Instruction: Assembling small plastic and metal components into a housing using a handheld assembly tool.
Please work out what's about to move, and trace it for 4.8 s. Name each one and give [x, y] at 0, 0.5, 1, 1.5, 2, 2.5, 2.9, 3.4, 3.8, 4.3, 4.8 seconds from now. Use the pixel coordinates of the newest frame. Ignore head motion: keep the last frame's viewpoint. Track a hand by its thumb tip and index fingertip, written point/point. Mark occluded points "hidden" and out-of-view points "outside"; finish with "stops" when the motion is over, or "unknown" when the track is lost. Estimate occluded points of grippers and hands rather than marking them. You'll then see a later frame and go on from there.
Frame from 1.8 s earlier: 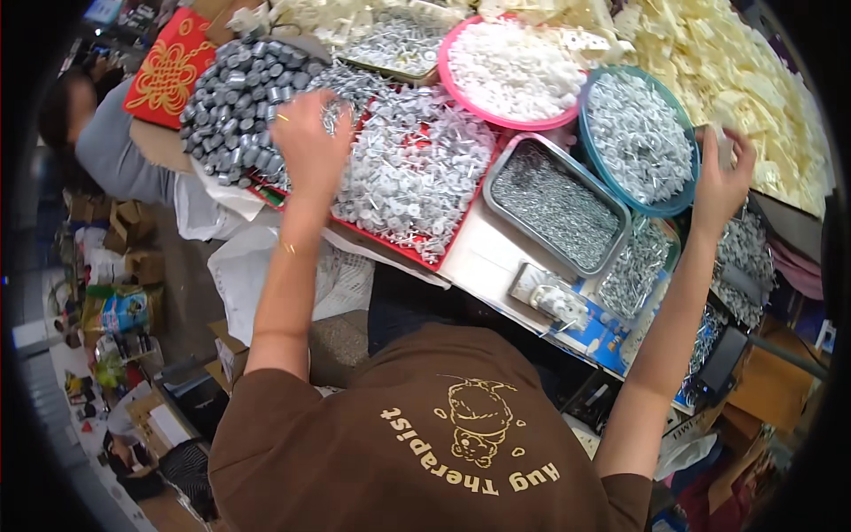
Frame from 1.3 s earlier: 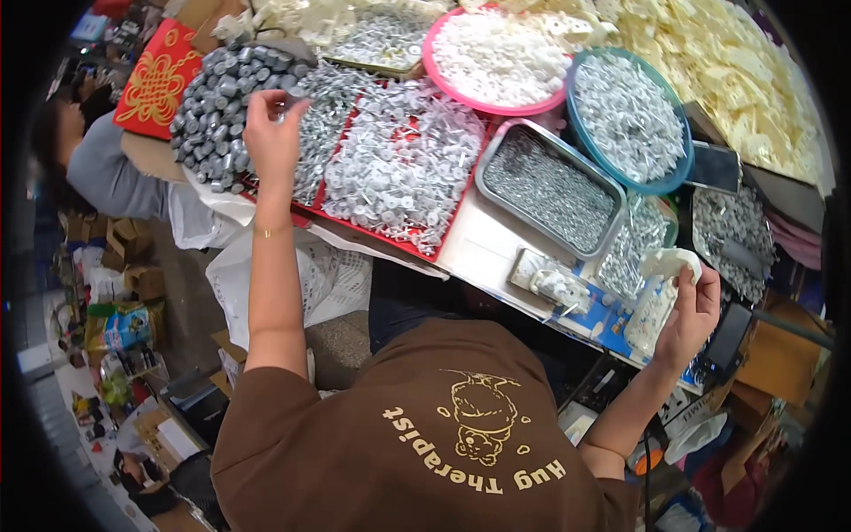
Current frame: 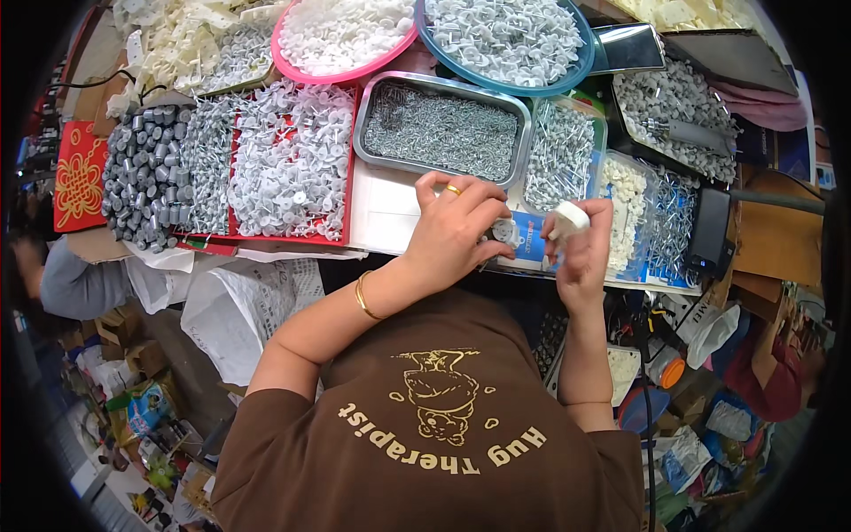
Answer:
cream plastic housing cover: [569, 221] [474, 226] [475, 225] [481, 226] stops
left hand: [508, 254]/[509, 212] [449, 240]/[446, 226] [461, 255]/[460, 212] [464, 251]/[463, 215] [471, 249]/[485, 202] [453, 247]/[469, 210] [452, 242]/[467, 210] [471, 244]/[459, 213] [460, 244]/[461, 210] [441, 192]/[437, 163] [440, 140]/[431, 138]
right hand: [552, 222]/[563, 212] [479, 245]/[485, 211] [485, 249]/[488, 211] [504, 248]/[504, 213] [505, 247]/[504, 213] [503, 245]/[504, 209] [489, 280]/[499, 255] [479, 264]/[490, 258] [566, 211]/[570, 200] [620, 201]/[624, 200] [513, 253]/[519, 247]

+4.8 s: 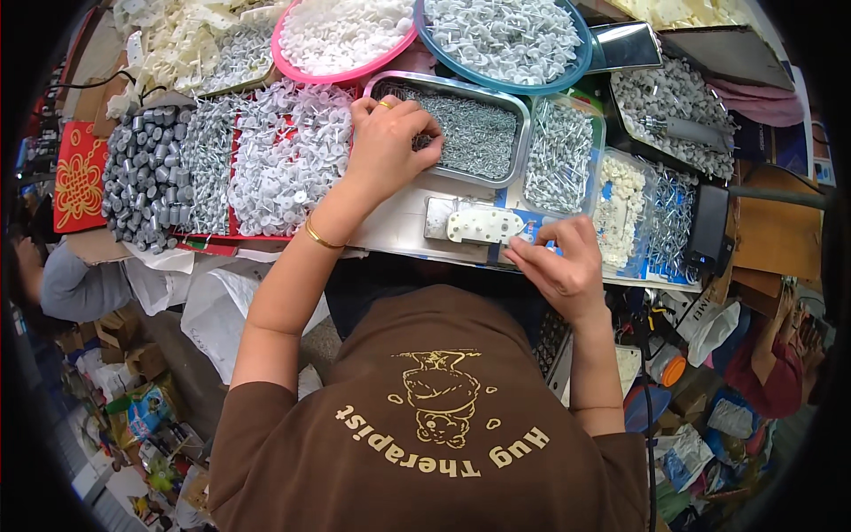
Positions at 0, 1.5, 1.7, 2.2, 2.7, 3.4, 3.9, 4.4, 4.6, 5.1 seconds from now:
grey electric screwdriver: [694, 132] [694, 132] [694, 132] [694, 132] [694, 132] [694, 132] [702, 140] [732, 102] [742, 154] [677, 251]
left hand: [439, 140]/[431, 138] [428, 137]/[424, 137] [432, 142]/[428, 143] [447, 243]/[447, 239] [432, 163]/[439, 157] [493, 248]/[487, 241] [453, 209]/[449, 201] [441, 191]/[447, 180] [483, 218]/[493, 207] [516, 255]/[516, 251]
right hand: [513, 252]/[519, 245] [503, 220]/[501, 212] [505, 165]/[509, 157] [498, 153]/[499, 144] [522, 214]/[525, 210] [554, 192]/[547, 190] [679, 113]/[698, 111] [703, 96]/[736, 129] [736, 122]/[716, 114] [631, 239]/[610, 200]

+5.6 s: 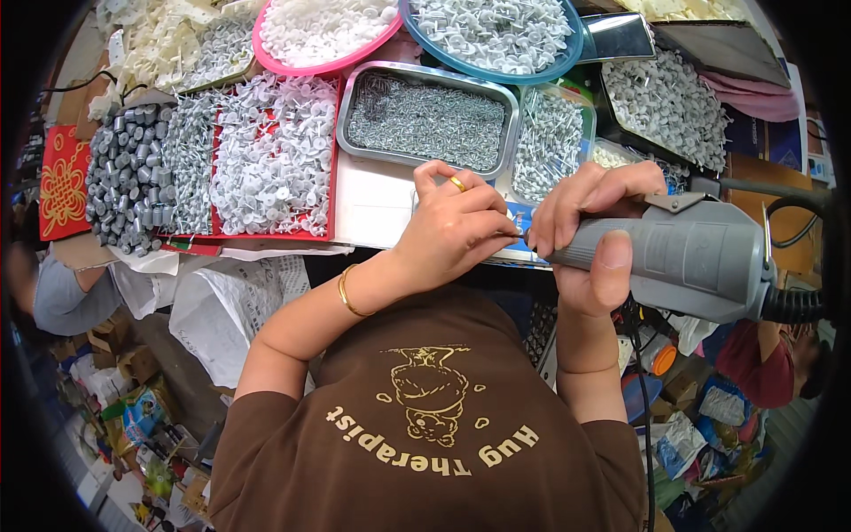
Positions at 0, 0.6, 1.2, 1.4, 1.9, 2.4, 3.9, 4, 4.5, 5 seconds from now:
cream plastic housing cover: hidden [500, 226] [464, 214] [458, 216] [435, 228] [433, 224] [203, 321] [209, 314] hidden hidden
grey electric screwdriver: [672, 255] [660, 249] [605, 204] [615, 222] [544, 232] [547, 285] [685, 99] stops
plastic gearbox housing base: hidden hidden hidden hidden hidden hidden hidden hidden [198, 14] [294, 77]
left hand: [507, 243]/[506, 238] [500, 240]/[502, 208] [457, 239]/[442, 204] [457, 235]/[440, 204] [452, 238]/[447, 213] [454, 235]/[447, 207] [185, 321]/[186, 313] [183, 307]/[181, 299] [233, 10]/outside [264, 98]/[264, 76]
right hand: [602, 239]/[599, 196] [603, 232]/[584, 207] [499, 215]/[511, 181] [483, 208]/[509, 179] [414, 235]/[452, 176] [400, 284]/[445, 243] [683, 162]/[692, 160] [659, 176]/[666, 171] [684, 179]/[686, 177] [668, 173]/[668, 173]

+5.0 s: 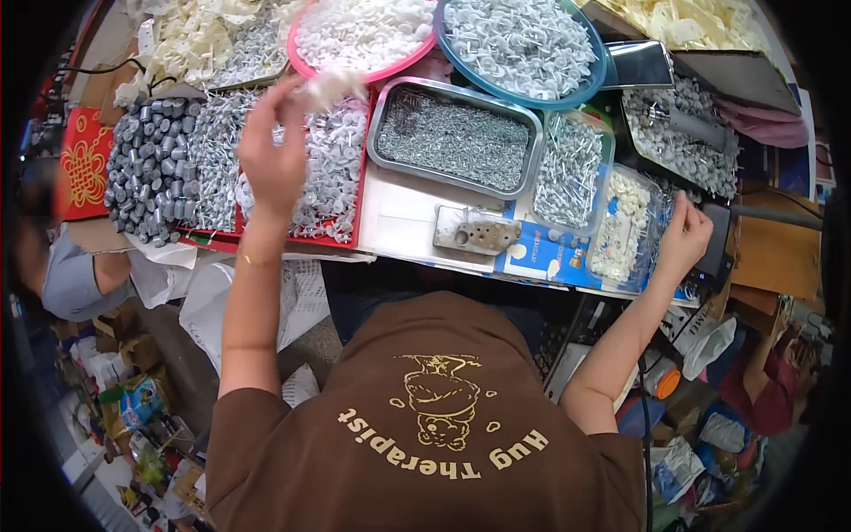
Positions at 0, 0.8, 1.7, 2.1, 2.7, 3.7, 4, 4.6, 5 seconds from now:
plastic gearbox housing base: [332, 89] [501, 238] [499, 237] [505, 240] [489, 239] stops
grey plastic gear with shaft: hidden hidden hidden hidden hidden [549, 84] [542, 65] [561, 64] [473, 168]
left hand: [297, 105]/[299, 83] [476, 233]/[484, 228] [482, 238]/[488, 230] [485, 237]/[492, 229] [301, 123]/[292, 126] [487, 237]/[485, 230] [350, 57]/[348, 53] [338, 46]/[329, 37] [432, 164]/[443, 157]
right hand: [682, 198]/[681, 199] [561, 221]/[534, 230] [510, 268]/[514, 261] [584, 172]/[594, 171] [543, 220]/[541, 214] [547, 83]/[559, 81] [532, 71]/[546, 74] [547, 68]/[564, 57] [487, 161]/[488, 162]

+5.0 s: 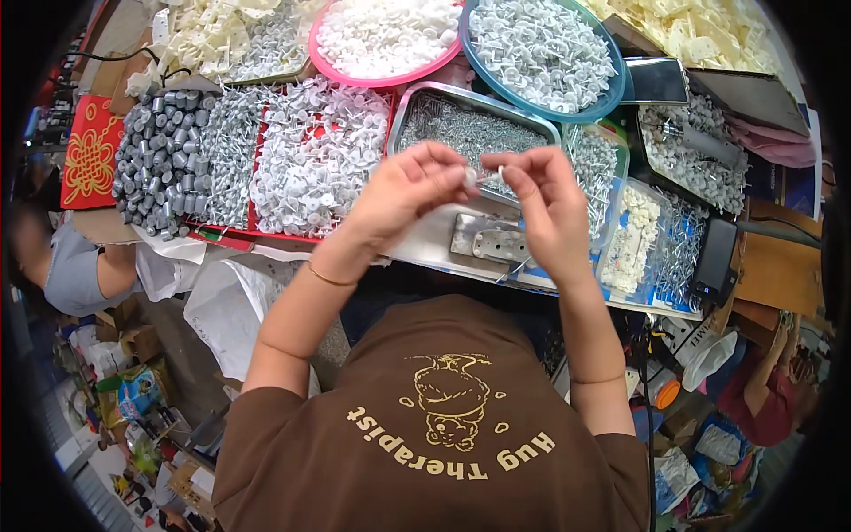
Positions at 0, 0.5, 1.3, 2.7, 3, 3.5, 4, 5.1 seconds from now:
grey plastic gear with shaft: [496, 174] [498, 192] hidden [472, 170] [478, 193] hidden hidden hidden
small white plastic gear: [469, 177] [479, 192] hidden hidden hidden hidden hidden hidden
left hand: [454, 168]/[465, 161] [459, 182]/[471, 180] [506, 246]/[501, 231] [458, 166]/[459, 158] [469, 196]/[462, 187] [475, 261]/[486, 251] [475, 246]/[475, 236] [216, 137]/[210, 137]
right hand: [510, 169]/[510, 169] [508, 189]/[512, 185] [491, 141]/[496, 137] [503, 177]/[493, 167] [501, 196]/[499, 190] [496, 251]/[493, 232] [491, 241]/[500, 228] [718, 223]/[723, 216]

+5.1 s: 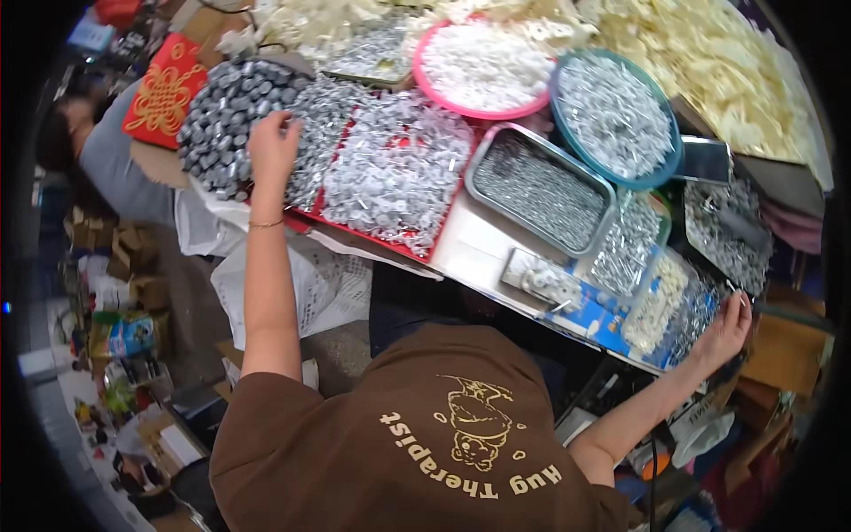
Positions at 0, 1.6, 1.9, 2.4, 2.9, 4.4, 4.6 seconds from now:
thin metal axle: [730, 287] [565, 299] [547, 308] hidden hidden hidden hidden
small metal pin: hidden hidden [482, 225] [526, 271] hidden hidden hidden
left hand: [294, 120]/[288, 118] [319, 97]/[314, 97] [477, 217]/[492, 207] [514, 271]/[523, 264] [507, 272]/[519, 268] [395, 168]/[389, 150] [283, 114]/[266, 112]
right hand: [736, 299]/[741, 293] [583, 297]/[587, 290] [557, 304]/[563, 301] [548, 289]/[553, 283] [546, 288]/[554, 282] [710, 80]/[716, 66] [697, 86]/[702, 70]

